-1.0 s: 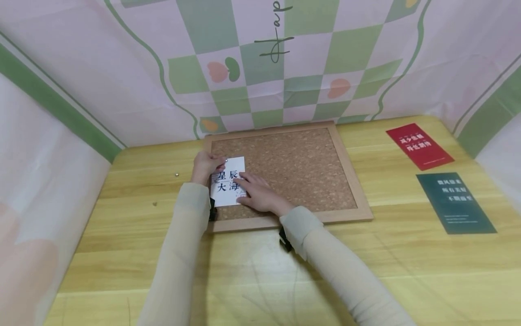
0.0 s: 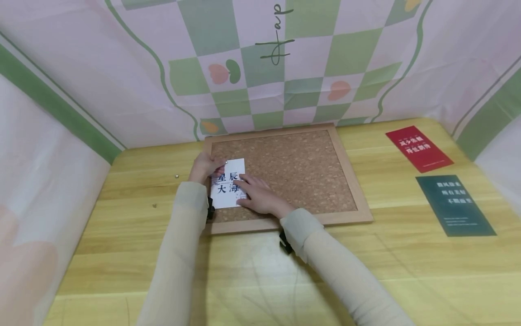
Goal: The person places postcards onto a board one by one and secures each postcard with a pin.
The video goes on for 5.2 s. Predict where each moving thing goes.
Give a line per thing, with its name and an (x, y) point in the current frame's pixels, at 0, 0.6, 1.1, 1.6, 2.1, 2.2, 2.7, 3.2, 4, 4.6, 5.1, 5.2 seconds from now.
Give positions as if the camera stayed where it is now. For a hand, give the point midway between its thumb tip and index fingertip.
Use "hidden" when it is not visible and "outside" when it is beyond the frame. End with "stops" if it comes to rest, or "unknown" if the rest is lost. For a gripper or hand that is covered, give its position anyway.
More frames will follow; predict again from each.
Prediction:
left hand: (236, 164) (235, 163) (236, 163) (236, 164) (232, 155) (234, 159) (234, 158) (228, 150) (228, 148) (228, 156) (215, 154) (214, 155)

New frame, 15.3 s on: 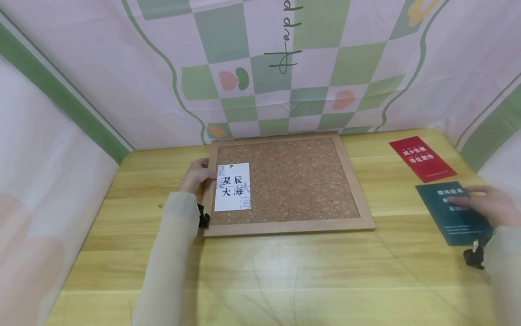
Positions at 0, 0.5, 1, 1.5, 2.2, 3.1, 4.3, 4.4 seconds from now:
dark green postcard: (453, 214) (453, 212) (449, 207) (439, 202) (428, 182) (403, 154) (344, 152) (339, 153)
right hand: (475, 194) (474, 191) (473, 183) (458, 181) (448, 157) (423, 137) (365, 136) (359, 136)

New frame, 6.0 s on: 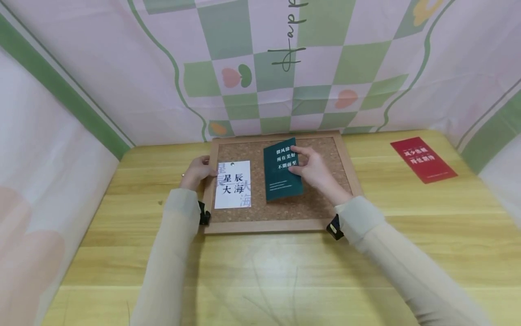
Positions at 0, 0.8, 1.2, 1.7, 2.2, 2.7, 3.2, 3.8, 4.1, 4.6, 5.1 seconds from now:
dark green postcard: (282, 170) (273, 177) (274, 180) stops
right hand: (301, 156) (291, 165) (292, 168) (291, 175) (292, 176) (291, 178) (291, 182) stops

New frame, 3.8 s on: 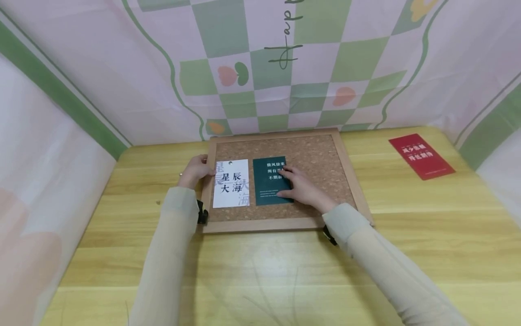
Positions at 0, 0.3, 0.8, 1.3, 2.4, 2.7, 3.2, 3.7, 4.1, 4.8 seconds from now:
left hand: (221, 164) (221, 164) (222, 164) (216, 164) (180, 173) (184, 173) (192, 173) (193, 175) (193, 175) (196, 163)

